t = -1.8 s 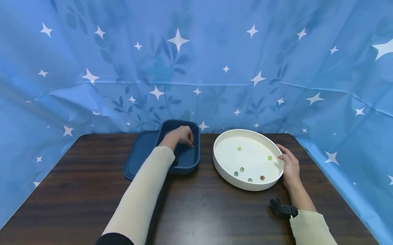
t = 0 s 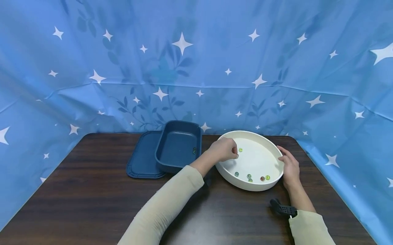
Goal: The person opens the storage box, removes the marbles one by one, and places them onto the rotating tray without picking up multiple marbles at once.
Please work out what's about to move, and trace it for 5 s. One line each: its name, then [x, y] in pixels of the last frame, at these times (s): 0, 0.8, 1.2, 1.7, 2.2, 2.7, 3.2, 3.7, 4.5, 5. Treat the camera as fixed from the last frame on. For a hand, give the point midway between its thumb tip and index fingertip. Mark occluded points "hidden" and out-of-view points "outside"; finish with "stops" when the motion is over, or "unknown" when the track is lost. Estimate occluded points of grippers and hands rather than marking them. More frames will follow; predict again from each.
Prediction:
brown and green glass marble: [194, 150] [194, 150] hidden hidden hidden hidden hidden [225, 142] hidden hidden
left hand: [240, 157] [238, 151] [208, 140] [196, 147] [198, 152] [201, 144] [216, 139] [230, 144] [238, 156] [239, 153]

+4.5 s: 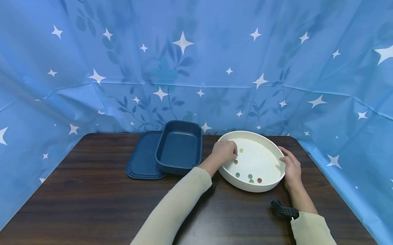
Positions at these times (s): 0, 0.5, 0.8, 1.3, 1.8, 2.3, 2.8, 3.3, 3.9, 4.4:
small glass marble: hidden hidden hidden hidden hidden hidden hidden [202, 146] [223, 143] [234, 148]
left hand: [239, 156] [240, 154] [236, 147] [201, 146] [189, 164] [196, 165] [199, 158] [206, 146] [227, 145] [238, 150]

